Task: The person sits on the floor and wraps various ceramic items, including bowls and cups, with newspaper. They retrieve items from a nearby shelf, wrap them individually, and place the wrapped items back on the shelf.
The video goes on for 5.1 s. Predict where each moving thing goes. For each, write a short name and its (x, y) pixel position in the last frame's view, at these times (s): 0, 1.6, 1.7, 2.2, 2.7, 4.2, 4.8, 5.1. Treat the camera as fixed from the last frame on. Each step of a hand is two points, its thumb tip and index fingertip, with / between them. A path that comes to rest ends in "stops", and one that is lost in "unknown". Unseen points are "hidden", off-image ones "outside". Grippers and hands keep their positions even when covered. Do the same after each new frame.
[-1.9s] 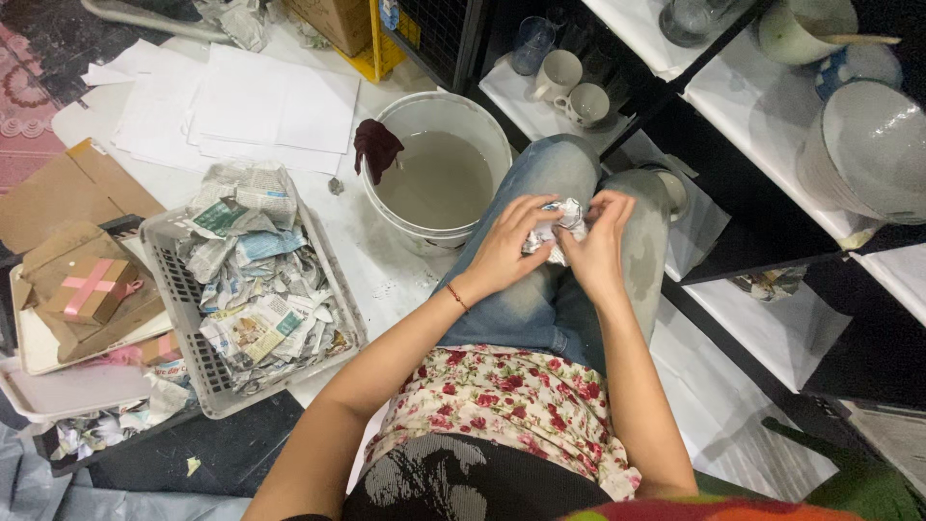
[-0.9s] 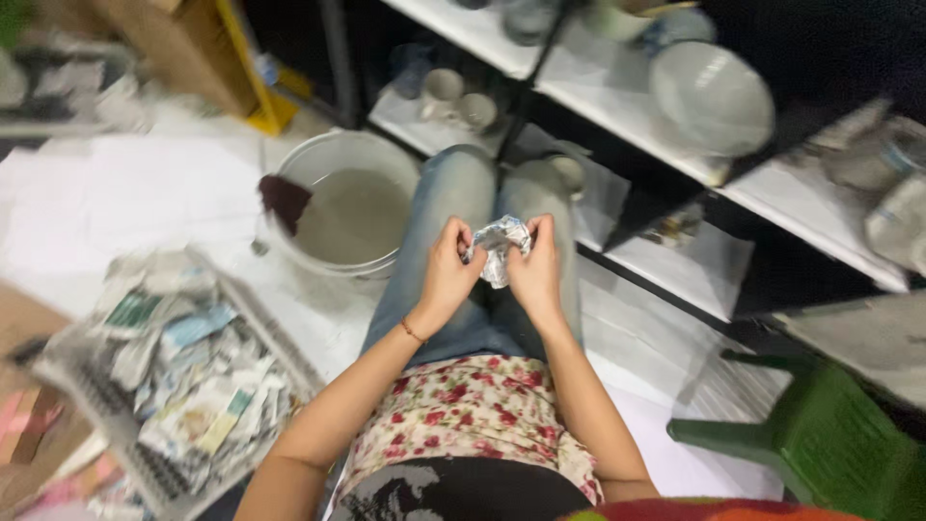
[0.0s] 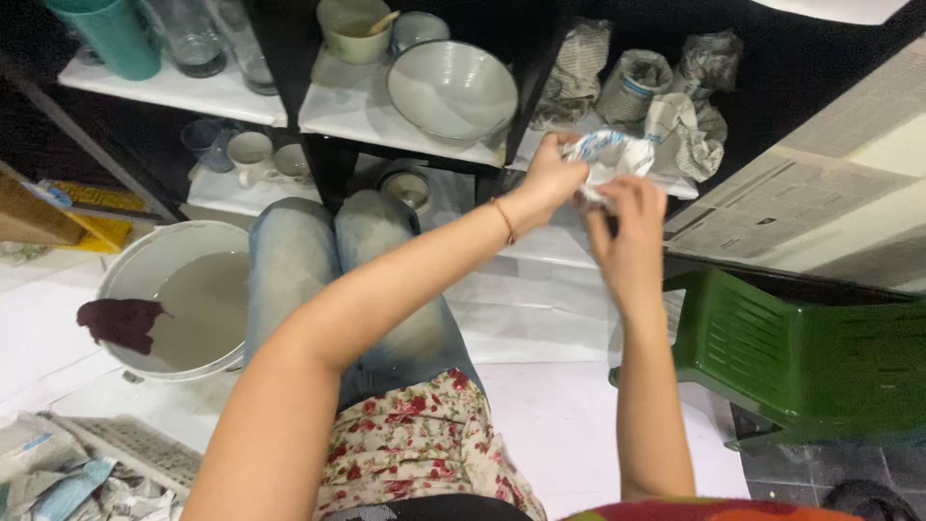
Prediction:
small newspaper-wrapped cup: (611, 159) hidden hidden (652, 42) hidden hidden hidden hidden
newspaper sheet with green and yellow print: outside outside outside outside outside outside (104, 387) (186, 327)
left hand: (586, 166)/(580, 138) (672, 86)/(670, 86) (685, 95)/(687, 74) (566, 261)/(587, 229) (327, 305)/(328, 270) (123, 516)/(100, 505) (129, 425)/(109, 434) (188, 372)/(172, 363)
right hand: (585, 214)/(602, 190) (692, 70)/(703, 63) (698, 76)/(719, 60) (571, 253)/(585, 224) (303, 302)/(310, 259) (118, 496)/(120, 480) (193, 328)/(199, 314) (285, 270)/(286, 262)

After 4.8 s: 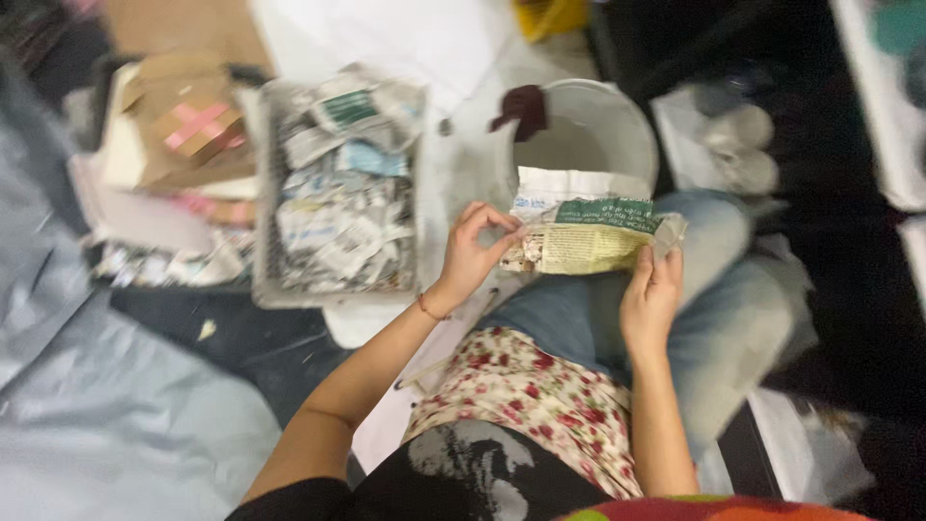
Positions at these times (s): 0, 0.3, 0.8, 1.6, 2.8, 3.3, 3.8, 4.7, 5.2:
newspaper sheet with green and yellow print: (590, 226) (705, 275) (746, 321) (804, 339) hidden hidden (842, 374) (849, 321) (768, 343)
small white ceramic dish: (774, 291) (774, 291) (774, 291) (774, 291) hidden hidden (861, 370) (748, 341) (740, 361)
left hand: (519, 234)/(507, 224) (610, 272)/(613, 255) (643, 350)/(655, 356) (691, 300)/(728, 278) unknown
right hand: (645, 250)/(645, 238) (731, 296)/(725, 284) (774, 333)/(741, 333) (713, 341)/(764, 299) (808, 322)/(808, 317) unknown

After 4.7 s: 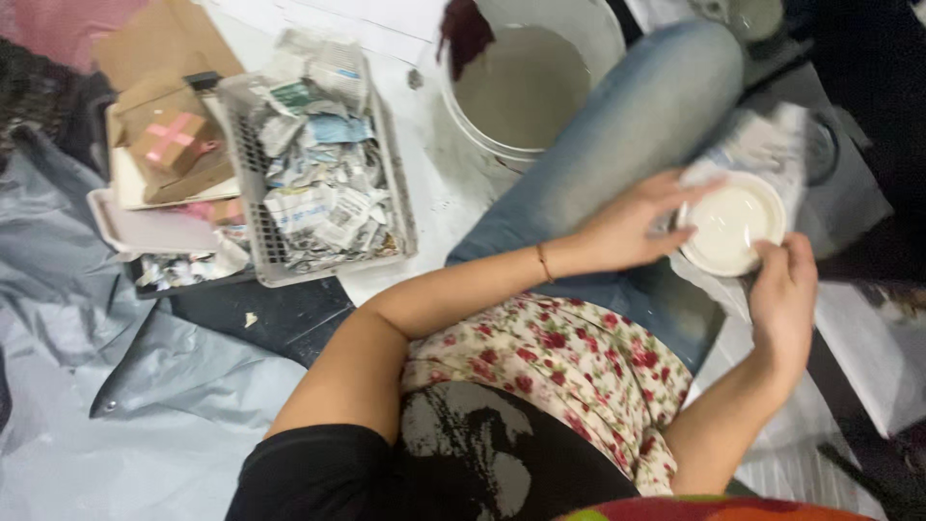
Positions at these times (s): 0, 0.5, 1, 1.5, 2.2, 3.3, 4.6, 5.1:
newspaper sheet with green and yellow print: (755, 156) (730, 210) (736, 228) (743, 214) (742, 226) (721, 243) (757, 279) (798, 399)
small white ceramic dish: (731, 224) (711, 249) hidden hidden hidden (714, 246) (758, 279) (802, 407)
left hand: (684, 237)/(713, 184) (649, 268)/(713, 226) (640, 280)/(695, 262) (677, 268)/(687, 260) (678, 268)/(711, 260) (769, 201)/(768, 194) (760, 295)/(769, 274) (843, 399)/(801, 385)
right hand: (766, 247)/(758, 247) (768, 253)/(776, 260) (739, 250)/(778, 245) (681, 290)/(710, 256) (823, 239)/(825, 207) (687, 273)/(743, 247) (772, 300)/(778, 277) (881, 410)/(855, 408)

